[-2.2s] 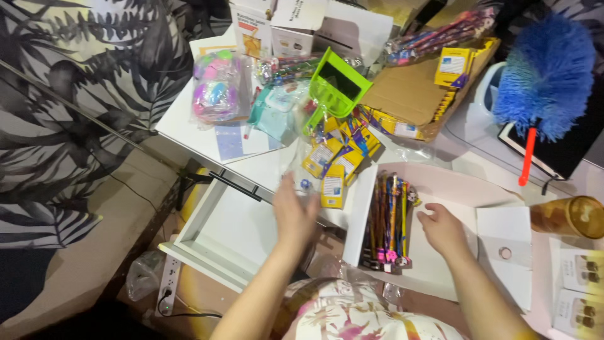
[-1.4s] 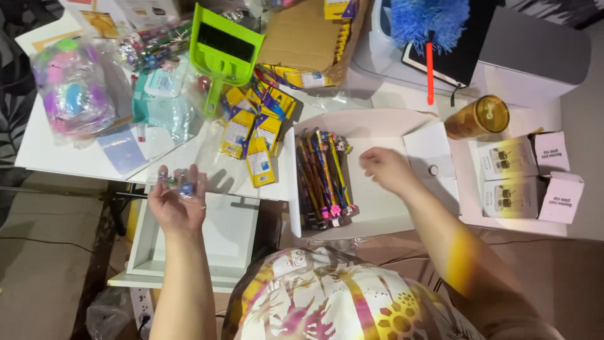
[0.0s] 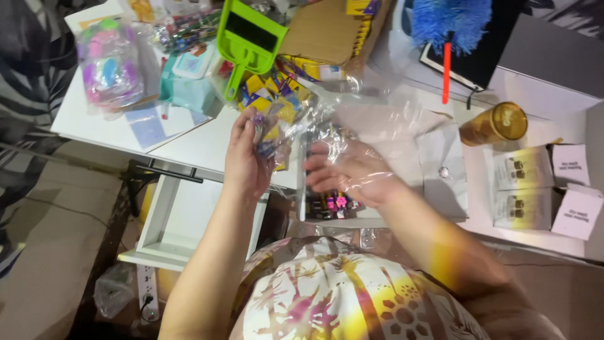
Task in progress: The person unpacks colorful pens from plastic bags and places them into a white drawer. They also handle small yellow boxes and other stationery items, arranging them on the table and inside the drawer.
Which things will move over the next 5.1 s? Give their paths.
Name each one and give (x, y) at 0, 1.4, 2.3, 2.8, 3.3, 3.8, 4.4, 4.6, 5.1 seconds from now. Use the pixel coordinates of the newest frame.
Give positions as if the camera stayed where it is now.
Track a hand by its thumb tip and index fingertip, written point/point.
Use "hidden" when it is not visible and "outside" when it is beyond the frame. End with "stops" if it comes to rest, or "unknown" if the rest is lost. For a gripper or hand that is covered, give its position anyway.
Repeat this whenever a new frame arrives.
clear plastic bag: (330, 130) (375, 109) (371, 109) (211, 89) (213, 127) stops
small colorful pencil toppers: (264, 144) (379, 136) (346, 121) (403, 155) hidden hidden hidden hidden hidden
small bunch of yellow, blue and dark pencils: hidden hidden hidden hidden (388, 155) (366, 161) (397, 157) (400, 144) (386, 126)
left hand: (250, 128)/(252, 116) (380, 86)/(379, 80) (337, 90)/(342, 108) (166, 126)/(142, 125) (158, 179)/(142, 170) (198, 152)/(205, 147) (216, 159)/(180, 132) (250, 176)/(236, 154) (353, 204)/(361, 177)
right hand: (329, 169)/(313, 156) (381, 110)/(374, 116) (342, 134)/(346, 115) (402, 139)/(399, 146) (373, 179)/(378, 181) (349, 184)/(362, 187) (383, 171)/(388, 176) (383, 159)/(386, 165) (360, 157)/(363, 158)

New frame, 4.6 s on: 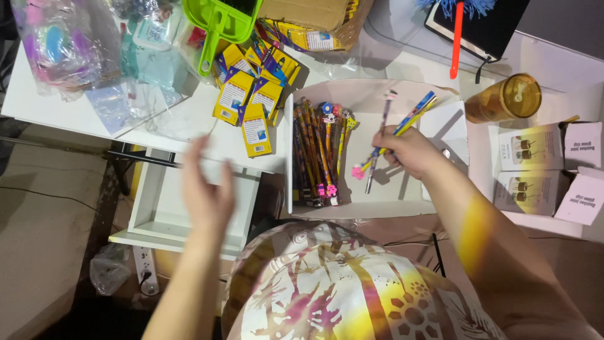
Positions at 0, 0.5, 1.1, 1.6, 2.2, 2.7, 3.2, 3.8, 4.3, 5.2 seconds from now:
small bunch of yellow, blue and dark pencils: (392, 137) (369, 130) (370, 139) (362, 143) (324, 143) (324, 143) (324, 143) (324, 143) (324, 143) hidden
left hand: (225, 166)/(205, 143) (340, 194)/(350, 164) (321, 183)/(334, 154) (354, 217)/(355, 182) (263, 203)/(264, 186) (265, 203)/(266, 186) (258, 207)/(259, 190) (259, 206)/(261, 188) (256, 204)/(258, 186) (298, 210)/(287, 173)
right hand: (376, 141)/(379, 148) (348, 142)/(352, 143) (360, 141)/(363, 144) (351, 154)/(358, 164) (318, 154)/(344, 163) (323, 159)/(341, 166) (330, 178)/(316, 181) (331, 173)/(314, 166) (359, 134)/(358, 134) (321, 143)/(339, 128)

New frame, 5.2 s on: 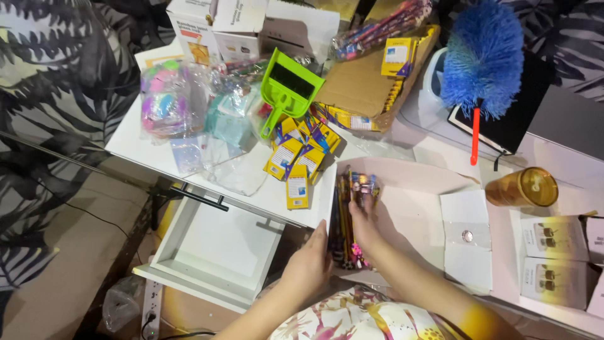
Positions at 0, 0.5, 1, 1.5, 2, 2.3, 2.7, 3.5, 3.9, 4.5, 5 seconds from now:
clear plastic pencil bag: (382, 30) (382, 30) (387, 13) (435, 58) (341, 181) (326, 215) (325, 209) (295, 218) (287, 213) (279, 198) (282, 187)
small yellow box: (397, 54) (397, 54) (397, 54) (386, 68) (322, 83) stops
left hand: (329, 263)/(323, 227) (314, 257)/(308, 227) unknown
right hand: (356, 205)/(371, 194) (363, 135)/(366, 115) (337, 47)/(336, 45) (472, 76)/(474, 82) (379, 201)/(372, 186) (355, 162)/(350, 153) (346, 168)/(365, 139) (335, 197)/(337, 207) (302, 214)/(308, 216) (314, 245)/(321, 247) (328, 234)/(322, 229)

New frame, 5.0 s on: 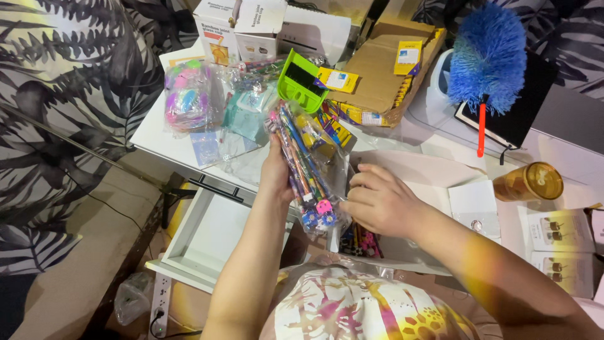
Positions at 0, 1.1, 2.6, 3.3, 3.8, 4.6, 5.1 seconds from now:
clear plastic pencil bag: (305, 168) (347, 179) (323, 185) (269, 198) (326, 182) (387, 183) (383, 178)
bunch of colorful pencils: hidden hidden (470, 152) (373, 206) (392, 221) stops
large bunch of colorful pencils: hidden hidden hidden hidden hidden (384, 187) (401, 182)
left hand: (273, 141)/(299, 148) (334, 143)/(355, 149) (293, 150)/(318, 154) (238, 171)/(256, 164) (300, 147)/(317, 151) (377, 132)/(376, 129) (360, 160)/(363, 155)
right hand: (347, 212)/(342, 208) (345, 190)/(348, 184) (454, 147)/(456, 138) (372, 189)/(377, 180) (378, 189)/(377, 178) (373, 195)/(375, 176) (383, 187)/(392, 172)

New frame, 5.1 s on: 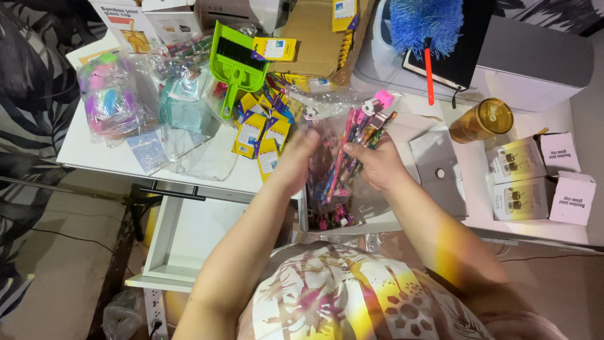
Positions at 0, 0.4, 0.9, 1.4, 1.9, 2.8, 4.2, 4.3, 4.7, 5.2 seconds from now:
clear plastic pencil bag: (338, 146) (285, 134) (226, 147) (207, 168) (217, 163) (221, 169) (205, 171) (205, 172) stops
open white cardboard box: (387, 175) (387, 175) (387, 175) (387, 175) (387, 175) (364, 174) stops
large bunch of colorful pencils: (357, 146) (410, 113) (392, 145) (326, 179) (333, 176) (320, 184) (306, 181) stops
purple pencil with white topper: hidden hidden (231, 164) (208, 178) (222, 174) (225, 180) (210, 183) stops
left hand: (310, 132)/(315, 126) (269, 132)/(283, 127) (207, 150)/(217, 137) (178, 169)/(185, 152) (193, 164)/(201, 148) (196, 169)/(204, 153) (180, 174)/(186, 158) (180, 175)/(186, 159) (180, 177)/(187, 160) (184, 176)/(191, 160)
right hand: (339, 155)/(346, 138) (410, 104)/(423, 100) (392, 129)/(397, 129) (331, 166)/(338, 164) (339, 196)/(349, 178) (328, 180)/(326, 176) (306, 193)/(316, 164) (306, 191)/(310, 171) (327, 174)/(332, 164) (297, 192)/(325, 154)

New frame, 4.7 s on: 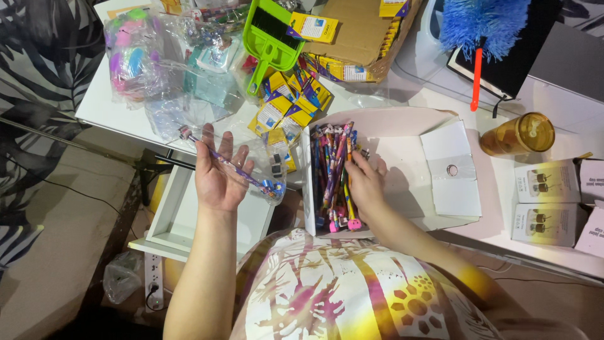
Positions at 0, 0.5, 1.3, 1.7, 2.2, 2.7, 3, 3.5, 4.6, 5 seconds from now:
clear plastic pencil bag: (226, 151) (230, 151) (230, 149) (234, 148) (258, 136) (387, 136) (417, 150) (389, 134) (237, 78) (93, 111)
large bunch of colorful pencils: (339, 177) (337, 177) (336, 179) (335, 179) (345, 211) stops
purple pencil with white topper: (229, 163) (233, 164) (234, 158) (237, 158) (264, 156) (377, 154) (385, 158) (398, 164) (348, 175) (348, 175)
left hand: (201, 150)/(210, 134) (205, 150)/(214, 135) (205, 145)/(214, 130) (208, 144)/(218, 129) (238, 129)/(254, 114) (376, 162)/(383, 137) (408, 175)/(403, 135) (350, 190)/(350, 168) (214, 136)/(225, 114) (133, 184)/(130, 168)
right hand: (351, 169)/(356, 159) (317, 183)/(352, 147) (340, 168)/(340, 169) (345, 161)/(346, 170) (361, 149)/(357, 140) (352, 194)/(346, 180) (354, 182)/(349, 176) (388, 167)/(384, 169) (378, 164)/(381, 159) (404, 208)/(408, 192)

